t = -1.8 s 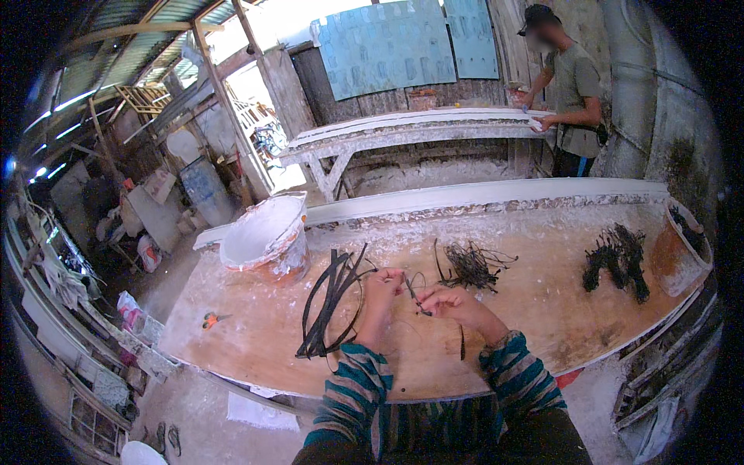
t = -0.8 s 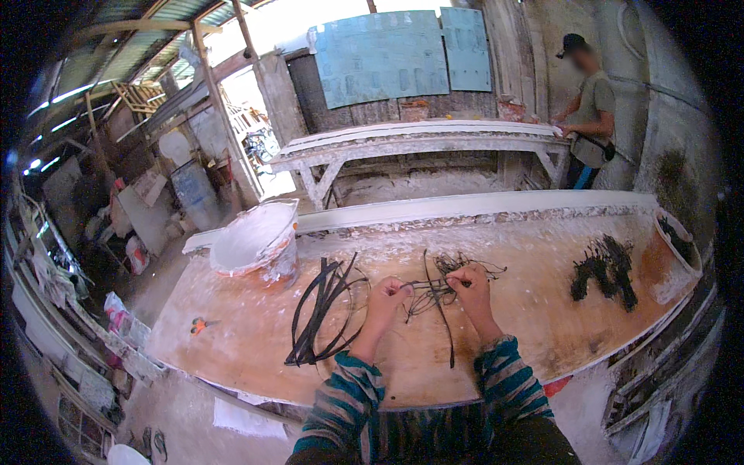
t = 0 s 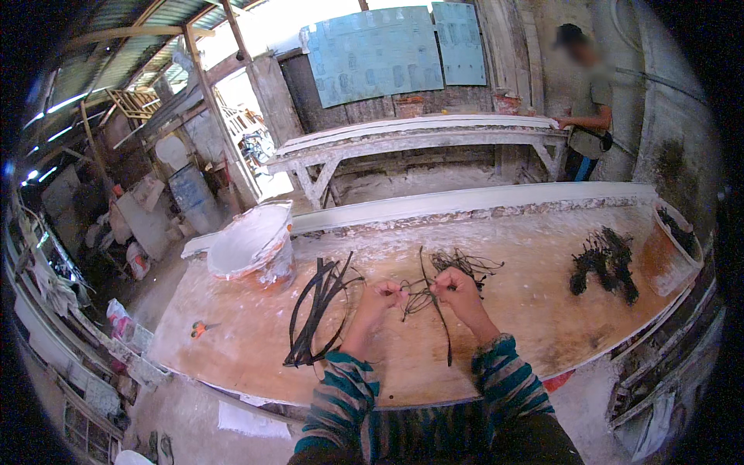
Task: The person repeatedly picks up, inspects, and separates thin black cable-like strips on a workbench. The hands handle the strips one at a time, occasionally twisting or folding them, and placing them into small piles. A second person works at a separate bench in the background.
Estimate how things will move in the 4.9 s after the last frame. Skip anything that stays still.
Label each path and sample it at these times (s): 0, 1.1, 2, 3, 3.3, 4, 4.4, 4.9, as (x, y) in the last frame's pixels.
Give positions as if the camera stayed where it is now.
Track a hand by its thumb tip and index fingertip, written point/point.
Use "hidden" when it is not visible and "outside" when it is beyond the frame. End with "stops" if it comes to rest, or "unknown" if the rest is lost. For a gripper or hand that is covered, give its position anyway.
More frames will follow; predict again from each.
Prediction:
thin black knotted strip: (420, 292) (391, 305) (439, 291) (405, 304) (421, 293) (448, 289) (413, 292) (397, 305)
left hand: (403, 294)/(402, 292) (388, 279)/(383, 284) (430, 313)/(429, 313) (400, 288)/(398, 287) (416, 292)/(418, 294) (442, 305)/(443, 312) (389, 288)/(391, 289) (388, 283)/(389, 281)
right hand: (434, 287)/(438, 287) (405, 328)/(402, 324) (452, 274)/(452, 272) (408, 323)/(411, 320) (429, 293)/(436, 294) (456, 266)/(457, 267) (438, 290)/(441, 290) (408, 324)/(404, 319)

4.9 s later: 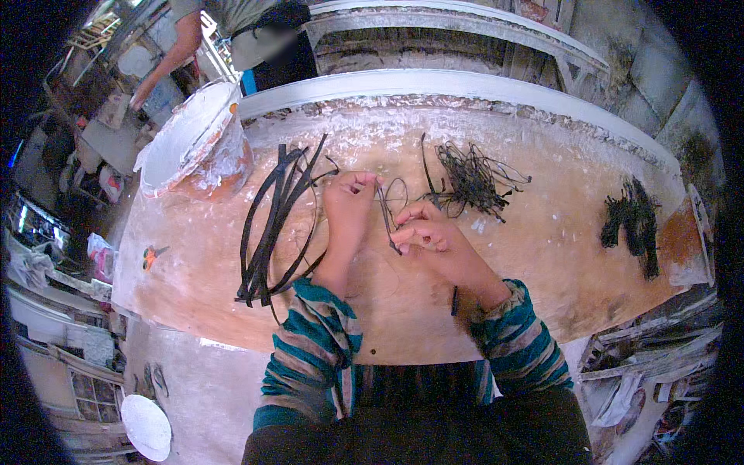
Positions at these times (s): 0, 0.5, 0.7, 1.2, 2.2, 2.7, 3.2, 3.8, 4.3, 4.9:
thin black knotted strip: (386, 216) (444, 205) (468, 212) (421, 189) (485, 180) hidden hidden hidden hidden hidden
flat black plastic strip: (432, 192) (432, 192) (432, 192) (432, 192) (432, 192) (440, 213) (410, 219) (425, 162) (406, 145) (440, 163)
left hand: (373, 181)/(375, 179) (425, 216)/(430, 215) (464, 246)/(465, 247) (392, 184)/(393, 182) (352, 170)/(350, 153) (372, 186)/(369, 161) (359, 179)/(368, 170) (334, 171)/(340, 163) (391, 186)/(392, 184) (427, 214)/(433, 197)
right hand: (401, 250)/(396, 242) (454, 194)/(465, 200) (476, 178)/(483, 182) (458, 191)/(460, 190) (486, 175)/(490, 174) (438, 227)/(447, 217) (426, 228)/(421, 223) (520, 189)/(510, 170) (482, 188)/(477, 175) (437, 204)/(437, 200)

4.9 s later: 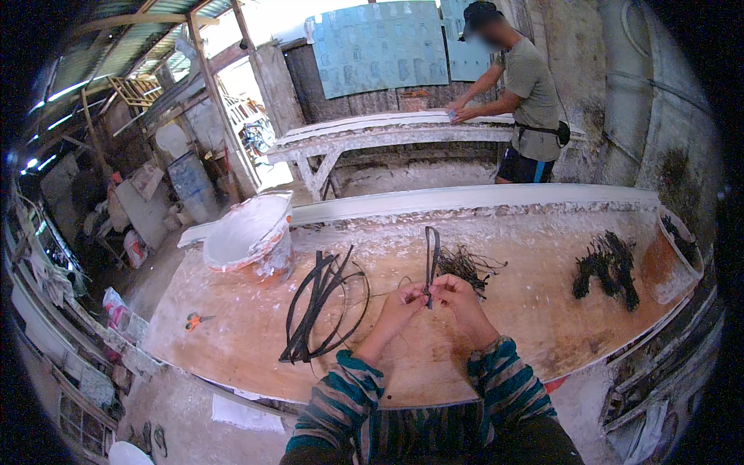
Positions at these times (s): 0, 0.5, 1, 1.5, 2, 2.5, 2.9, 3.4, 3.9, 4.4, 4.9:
flat black plastic strip: (431, 260) (428, 266) (424, 268) (426, 266) (426, 266) (401, 267) (395, 275) (397, 273) (397, 274) (407, 262) (411, 265)
left hand: (427, 298)/(431, 286) (427, 301)/(429, 286) (428, 297)/(429, 289) (427, 298)/(427, 285) (429, 297)/(429, 283) (413, 289)/(415, 281) (416, 286)/(419, 285) (415, 286)/(417, 288) (421, 288)/(416, 289) (419, 290)/(408, 289) (418, 289)/(415, 289)
right hand: (433, 290)/(433, 287) (432, 288)/(434, 289) (430, 290)/(432, 289) (431, 289)/(432, 285) (432, 289)/(433, 284) (426, 303)/(420, 292) (429, 293)/(430, 290) (428, 292)/(426, 286) (425, 295)/(426, 294) (426, 292)/(422, 294) (430, 288)/(429, 289)

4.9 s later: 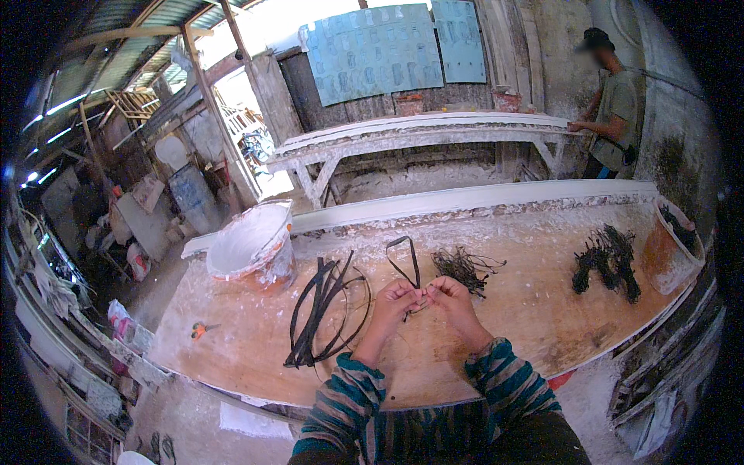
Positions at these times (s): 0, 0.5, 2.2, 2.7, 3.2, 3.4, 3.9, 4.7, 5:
flat black plastic strip: (409, 267) (434, 272) (425, 290) (423, 294) (423, 293) (422, 289) stops
left hand: (417, 291)/(415, 291) (418, 293)/(420, 288) (421, 295)/(407, 276) (421, 295)/(408, 278) (420, 291)/(417, 283) (418, 291)/(420, 287) (424, 294)/(424, 288) (414, 288)/(413, 285) (421, 293)/(424, 287)

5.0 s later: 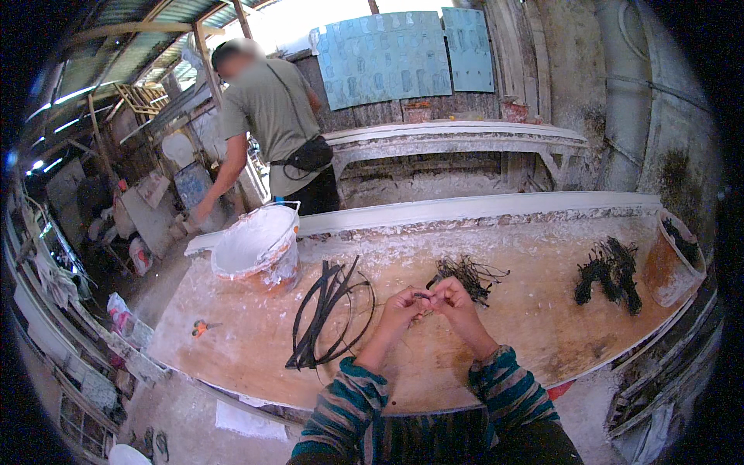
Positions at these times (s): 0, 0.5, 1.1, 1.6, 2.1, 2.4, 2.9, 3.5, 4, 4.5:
flat black plastic strip: (427, 291) (425, 289) (438, 293) (428, 292) (425, 291) (426, 285) (427, 290) (411, 301) (452, 305) (404, 298)
left hand: (424, 300)/(427, 294) (418, 300)/(417, 301) (426, 314)/(430, 297) (414, 300)/(416, 285) (405, 292)/(405, 294) (412, 295)/(412, 299) (412, 297)/(405, 298) (397, 289)/(396, 289) (444, 327)/(441, 328) (385, 284)/(383, 284)
right hand: (432, 298)/(438, 294) (428, 306)/(433, 302) (446, 289)/(443, 279) (441, 290)/(435, 287) (454, 288)/(445, 279) (443, 297)/(445, 280) (457, 281)/(457, 278) (430, 317)/(429, 313) (460, 282)/(460, 278) (430, 311)/(426, 308)

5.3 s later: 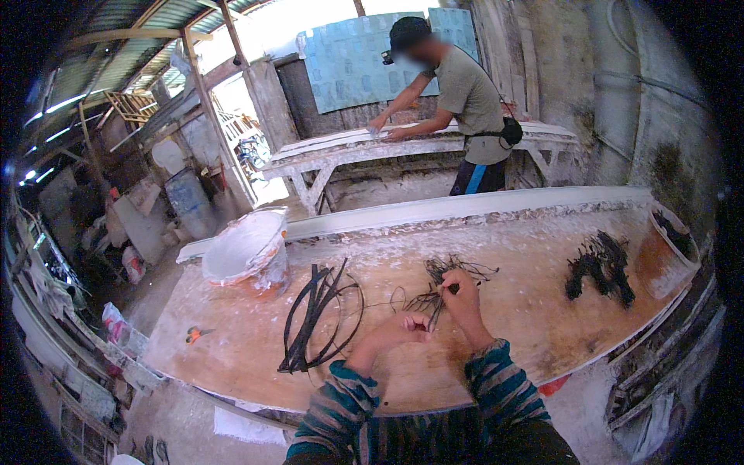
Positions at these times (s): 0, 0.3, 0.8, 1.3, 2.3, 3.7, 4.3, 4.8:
flat black plastic strip: (437, 309) (411, 291) (393, 304) (414, 286) (405, 288) (423, 299) (392, 312) (416, 297)
left hand: (429, 337)/(428, 336) (395, 296)/(391, 299) (379, 292)/(378, 294) (404, 298)/(404, 300) (385, 288)/(378, 290) (414, 309)/(408, 310) (382, 291)/(380, 290) (406, 301)/(405, 301)
right hand: (445, 286)/(445, 284) (440, 288)/(439, 283) (414, 318)/(409, 320) (425, 300)/(430, 299) (431, 293)/(429, 291) (439, 286)/(439, 280) (405, 328)/(402, 329) (418, 307)/(421, 304)

